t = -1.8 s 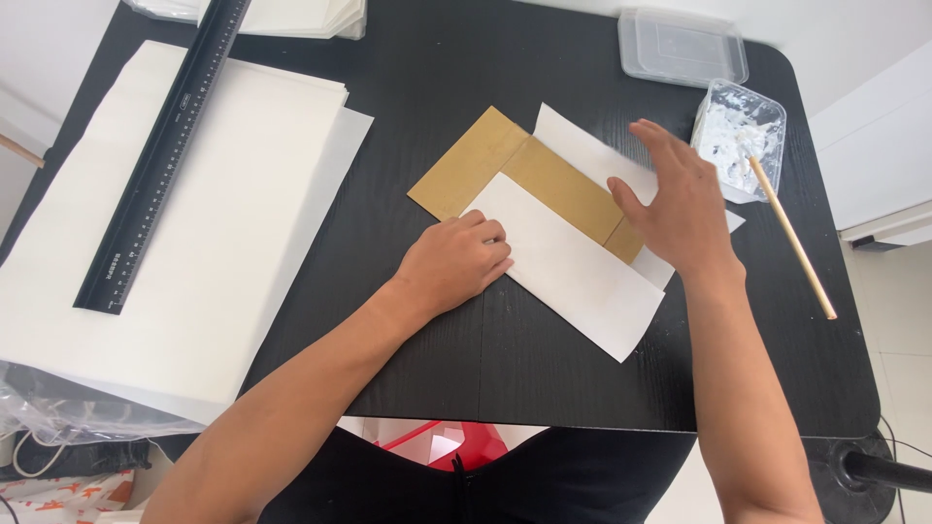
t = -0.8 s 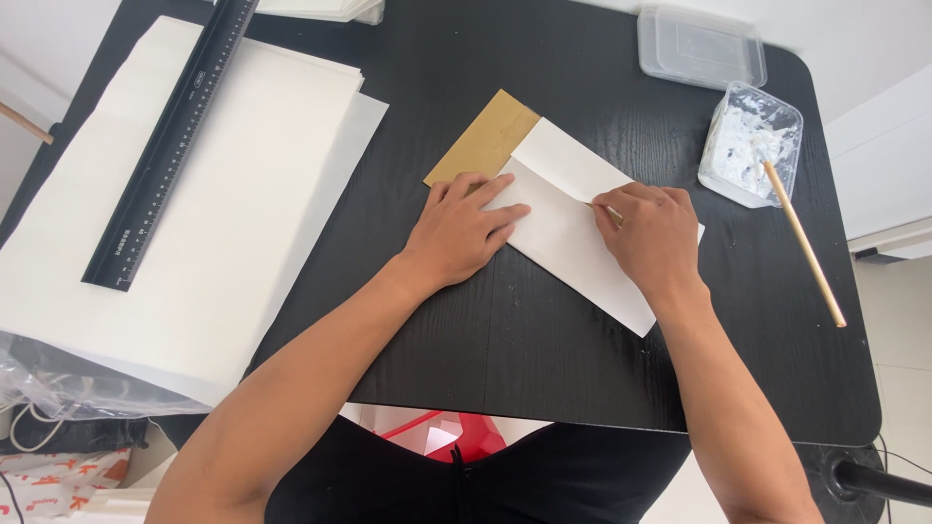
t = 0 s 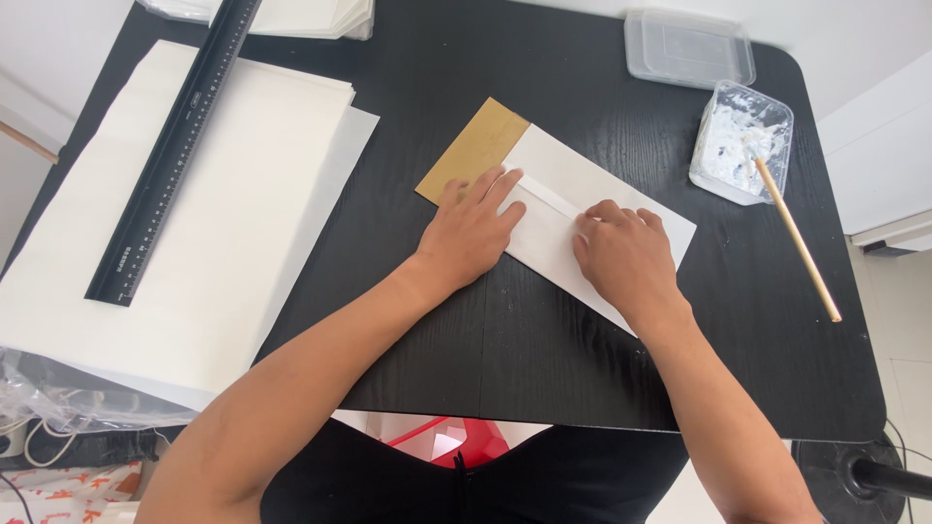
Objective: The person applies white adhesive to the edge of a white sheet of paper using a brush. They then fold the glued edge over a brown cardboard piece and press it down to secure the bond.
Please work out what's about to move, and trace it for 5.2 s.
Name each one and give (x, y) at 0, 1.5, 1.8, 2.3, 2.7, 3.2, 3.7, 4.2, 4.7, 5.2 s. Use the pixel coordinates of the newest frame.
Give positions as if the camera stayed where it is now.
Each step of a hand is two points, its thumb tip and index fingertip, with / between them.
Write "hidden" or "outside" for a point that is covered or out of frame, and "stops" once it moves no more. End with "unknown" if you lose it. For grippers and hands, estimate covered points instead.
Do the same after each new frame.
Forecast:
folded white paper sheet: (575, 221) (583, 241) (572, 241) (583, 224) (559, 239) (560, 250) (571, 244) (560, 238) stops
brown cardboard template: (492, 164) (485, 192) (482, 189) (483, 189) (460, 204) (487, 221) (503, 212) (494, 209) stops
wooden-handled brush: (794, 229) (794, 229) (794, 229) (794, 229) (794, 229) (793, 215) (804, 227) (818, 222) (871, 97) (858, 89)
left hand: (505, 222)/(516, 210) (530, 218)/(542, 214) (529, 219)/(542, 218) (527, 221)/(540, 219) (500, 239)/(516, 230) (507, 241)/(518, 240) (532, 191)/(536, 180) (525, 191)/(525, 181) stops
right hand: (582, 241)/(583, 229) (539, 175)/(528, 144) (539, 193)/(556, 158) (617, 221)/(651, 196) (631, 253)/(654, 209) (645, 234)/(645, 235) (675, 184)/(683, 172) (764, 241)/(832, 226) (902, 76)/(880, 92) (877, 72)/(851, 86)

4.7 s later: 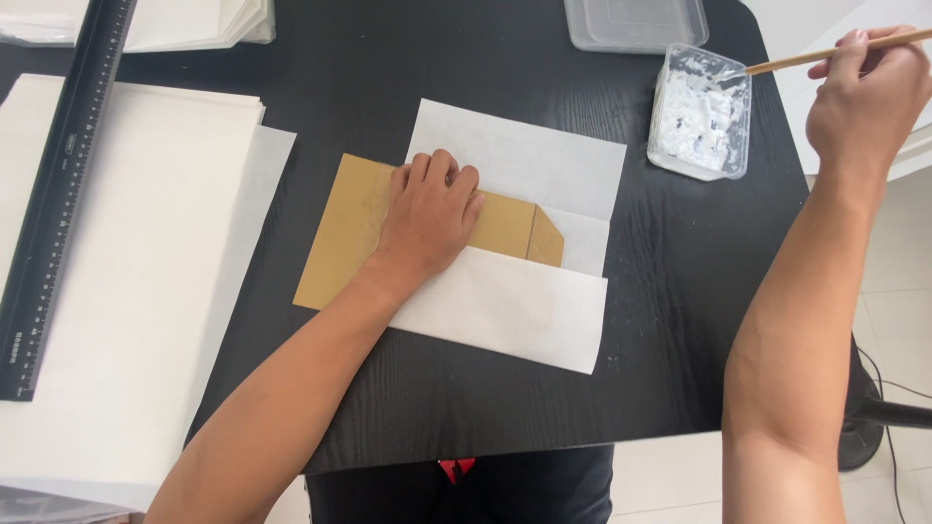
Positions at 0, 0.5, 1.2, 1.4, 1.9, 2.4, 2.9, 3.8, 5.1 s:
wooden-handled brush: (833, 54) (818, 45) (812, 37) (812, 41) (812, 37) (809, 38) (808, 34) (821, 34) (576, 86)
left hand: (473, 195)/(465, 192) (472, 196)/(466, 191) (469, 193)/(464, 191) (469, 193)/(464, 191) (462, 193)/(459, 199) (472, 195)/(465, 192) (471, 194)/(466, 191) (470, 194)/(465, 192) (478, 201)/(471, 166)
right hand: (866, 29)/(842, 48) (838, 26)/(810, 43) (818, 28)/(773, 70) (816, 31)/(775, 72) (827, 26)/(787, 60) (810, 31)/(779, 60) (799, 29)/(769, 53) (829, 14)/(788, 61) (561, 73)/(550, 80)

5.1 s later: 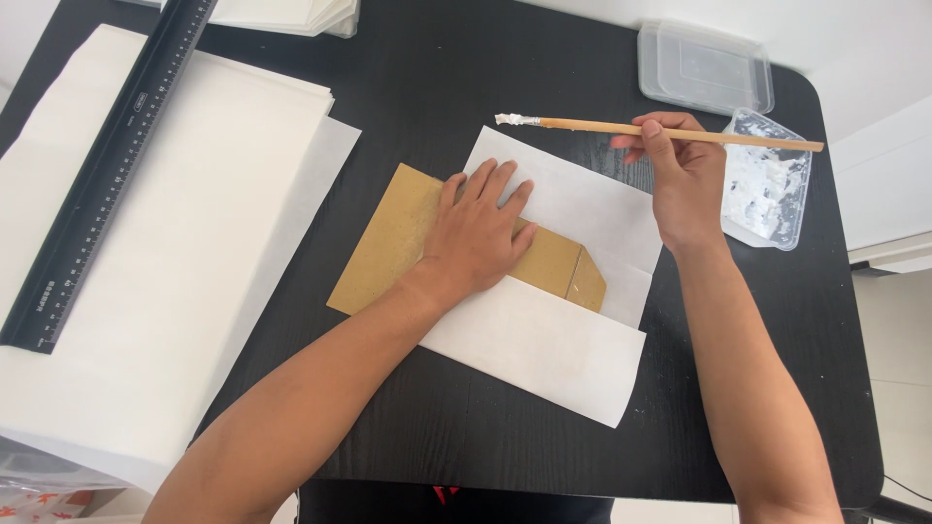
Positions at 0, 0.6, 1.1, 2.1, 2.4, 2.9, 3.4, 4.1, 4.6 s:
wooden-handled brush: (660, 132) (641, 140) (650, 141) (667, 144) (676, 145) (697, 146) (718, 150) (736, 157) (751, 159)
right hand: (645, 118)/(630, 122) (625, 125)/(612, 128) (629, 128)/(617, 133) (640, 134)/(632, 137) (648, 137)/(633, 138) (667, 141)/(652, 140) (684, 151)/(669, 148) (707, 164)/(684, 157) (712, 150)/(697, 156)

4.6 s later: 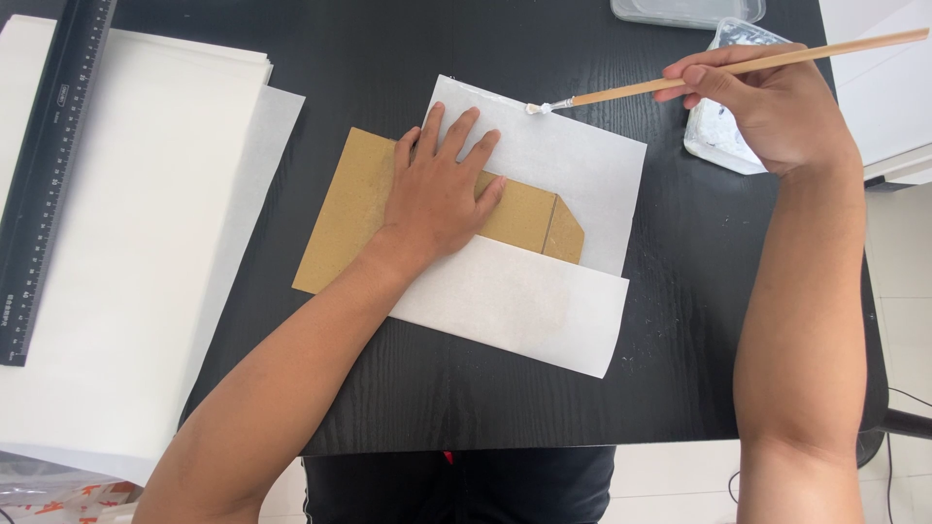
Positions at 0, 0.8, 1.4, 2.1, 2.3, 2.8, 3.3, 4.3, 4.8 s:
wooden-handled brush: (727, 71) (754, 75) (771, 80) (787, 90) (792, 92) (802, 102) (813, 114) (884, 56) (914, 51)
right hand: (683, 67)/(668, 76) (717, 78)/(691, 78) (735, 88)/(714, 88) (759, 101)/(739, 89) (770, 100)/(748, 91) (779, 109)/(762, 105) (799, 123)/(768, 124) (891, 70)/(869, 74) (917, 32)/(901, 40)

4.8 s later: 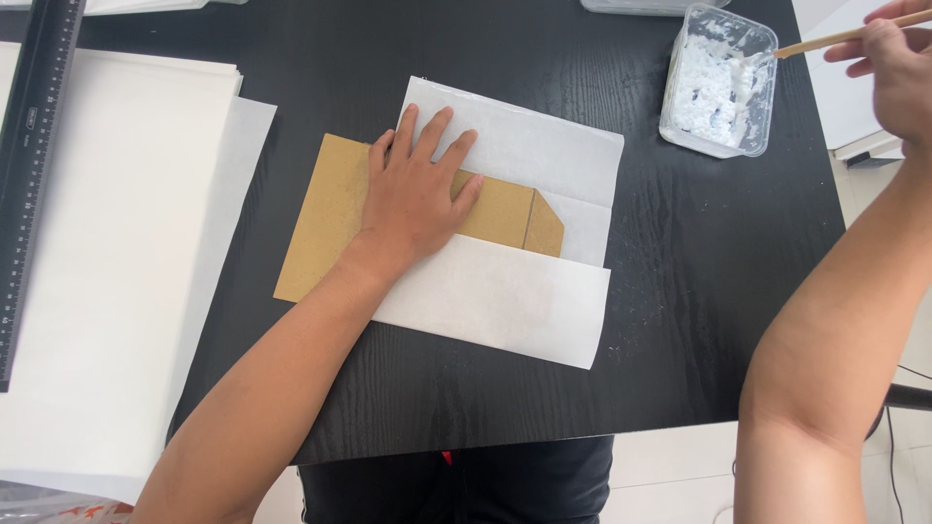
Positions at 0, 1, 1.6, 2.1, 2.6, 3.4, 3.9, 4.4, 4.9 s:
wooden-handled brush: (881, 29) (877, 14) (862, 11) outside outside (748, 4) (683, 8) (578, 68) (570, 73)
left hand: (476, 176)/(469, 136) (475, 177)/(470, 136) (476, 176)/(470, 135) (476, 176)/(470, 135) (476, 175)/(470, 135) (475, 176)/(469, 135) (474, 177)/(446, 128) stops
right hand: (882, 10)/(867, 19) outside outside/(864, 14) outside outside/(787, 42) outside/(865, 8) outside/(676, 7) (541, 63)/(538, 66) (534, 69)/(533, 73)

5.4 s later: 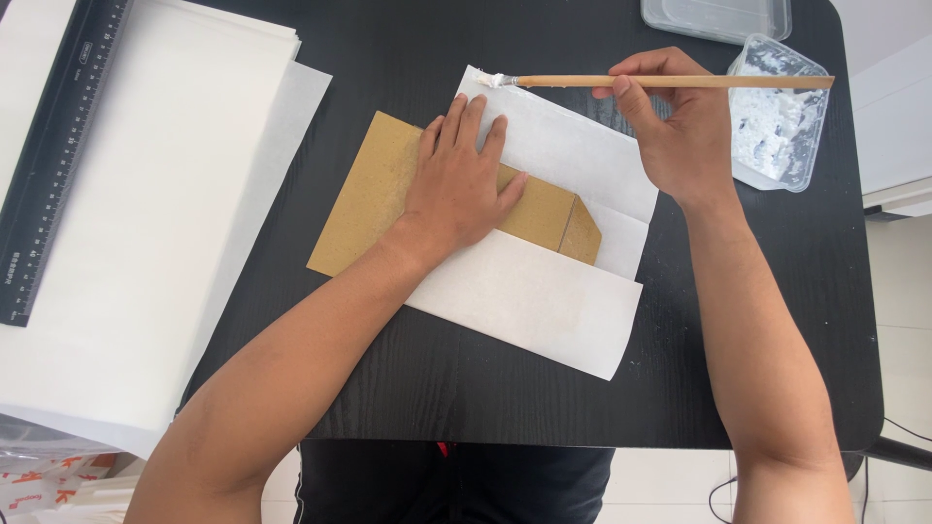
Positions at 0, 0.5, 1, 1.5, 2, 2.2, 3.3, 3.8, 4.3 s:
wooden-handled brush: (655, 82) (672, 82) (691, 81) (705, 86) (717, 87) (723, 89) (757, 94) (779, 99) (790, 111)
right hand: (612, 72)/(611, 76) (629, 79)/(624, 77) (644, 81)/(641, 77) (659, 93)/(651, 88) (664, 79)/(661, 89) (671, 81)/(663, 89) (703, 97)/(684, 91) (729, 107)/(704, 103) (741, 118)/(715, 110)

